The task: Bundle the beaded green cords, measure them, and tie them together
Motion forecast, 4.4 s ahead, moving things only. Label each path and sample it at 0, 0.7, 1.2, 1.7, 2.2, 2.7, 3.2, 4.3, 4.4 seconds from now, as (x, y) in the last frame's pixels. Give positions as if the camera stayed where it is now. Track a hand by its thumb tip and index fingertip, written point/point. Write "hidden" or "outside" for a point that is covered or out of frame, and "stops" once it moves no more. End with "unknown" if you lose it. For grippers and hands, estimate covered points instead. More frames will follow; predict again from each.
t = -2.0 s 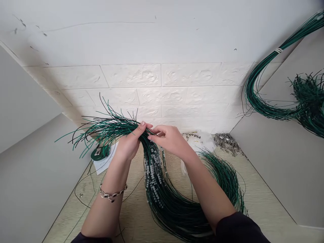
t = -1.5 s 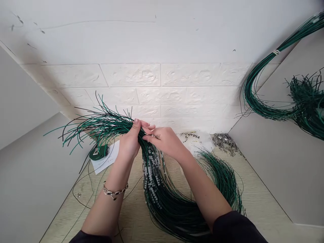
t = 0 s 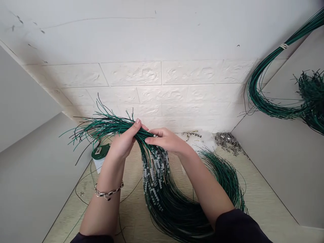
left hand: (141, 119)/(146, 129) (142, 118)/(150, 129) (141, 118)/(149, 130) (140, 118)/(149, 130) (138, 117)/(145, 129) (133, 115)/(143, 126) (139, 117)/(146, 127) (131, 115)/(134, 136) (130, 115)/(132, 136)
right hand: (145, 142)/(142, 144) (144, 135)/(141, 135) (149, 143)/(143, 143) (147, 144)/(144, 143) (150, 144)/(140, 141) (144, 137)/(138, 136) (147, 135)/(144, 131) (145, 138)/(147, 147) (145, 138)/(147, 147)

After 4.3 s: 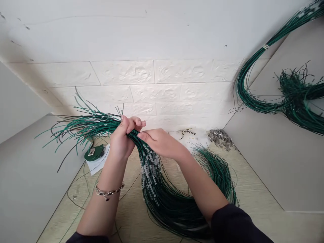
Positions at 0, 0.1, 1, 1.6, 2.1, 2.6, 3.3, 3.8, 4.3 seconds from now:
bundle of beaded green cords: (161, 199) (160, 199) (152, 191) (151, 155) (145, 142) (140, 153) (142, 163) stops
left hand: (123, 112)/(127, 134) (122, 112)/(125, 134) (57, 114)/(83, 131) (11, 10)/(60, 48) outside/(16, 32) unknown
right hand: (139, 135)/(141, 145) (138, 135)/(141, 145) (139, 153)/(128, 166) (153, 144)/(133, 169) (149, 167)/(144, 164) (149, 174)/(146, 172) (156, 181)/(155, 178) (154, 181)/(151, 176) (148, 175)/(152, 176)

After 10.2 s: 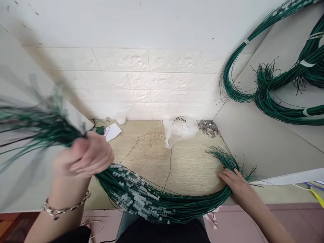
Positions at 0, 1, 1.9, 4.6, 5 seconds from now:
bundle of beaded green cords: (165, 208) (171, 191) (191, 188) (181, 192) (181, 192)
single dark cord: (170, 169) (170, 169) (112, 205) (126, 181) (124, 184)
right hand: (236, 184)/(218, 176) (133, 141)/(135, 145) (179, 121)/(190, 128) unknown

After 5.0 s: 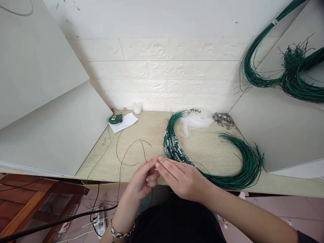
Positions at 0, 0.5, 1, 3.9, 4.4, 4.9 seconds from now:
single dark cord: (145, 157) (152, 138) (135, 152) (157, 160) stops
green and grey tape measure: (116, 119) (116, 119) (116, 119) (171, 178) (184, 202) (185, 200)
left hand: (157, 159)/(155, 166) (132, 145)/(133, 143) (144, 148)/(151, 147) (168, 173)/(171, 160) (173, 183)/(182, 182) (166, 169)/(167, 179)
right hand: (165, 175)/(157, 166) (263, 100)/(257, 104) (154, 156)/(153, 159) (239, 190)/(225, 202) (193, 199)/(181, 182) (193, 195)/(183, 188)

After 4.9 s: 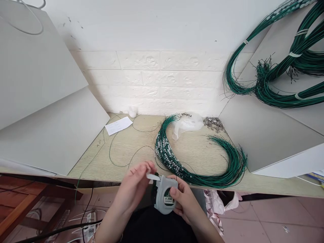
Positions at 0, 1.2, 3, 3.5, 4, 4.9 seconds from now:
green and grey tape measure: (166, 194) (176, 206) (173, 218) (224, 239) (153, 197) (125, 161)
left hand: (147, 165)/(148, 173) (174, 214)/(178, 207) (99, 151)/(112, 152) (23, 121)/(27, 119) (80, 134)/(87, 133) (109, 153)/(120, 146)
right hand: (171, 188)/(166, 185) (176, 193)/(174, 213) unknown

